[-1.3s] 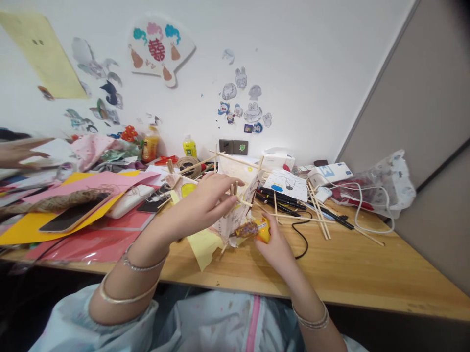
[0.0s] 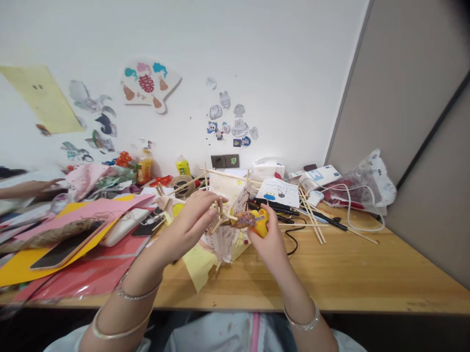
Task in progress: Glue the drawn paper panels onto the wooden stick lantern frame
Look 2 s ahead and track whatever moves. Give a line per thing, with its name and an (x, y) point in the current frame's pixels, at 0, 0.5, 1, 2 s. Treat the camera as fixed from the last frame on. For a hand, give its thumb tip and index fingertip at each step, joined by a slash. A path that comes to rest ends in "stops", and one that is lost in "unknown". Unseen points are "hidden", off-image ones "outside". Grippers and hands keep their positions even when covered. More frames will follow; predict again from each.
yellow hot glue gun: (254, 221) (293, 231) (305, 235) (308, 238)
wooden stick lantern frame with drawn paper panels: (217, 213) (221, 215) (208, 197) (220, 207)
left hand: (215, 209)/(225, 205) (213, 202)/(216, 206) (170, 186)/(178, 187) (201, 182)/(210, 188)
right hand: (252, 231)/(261, 206) (283, 236)/(298, 219) (293, 237)/(313, 224) (295, 239)/(316, 227)

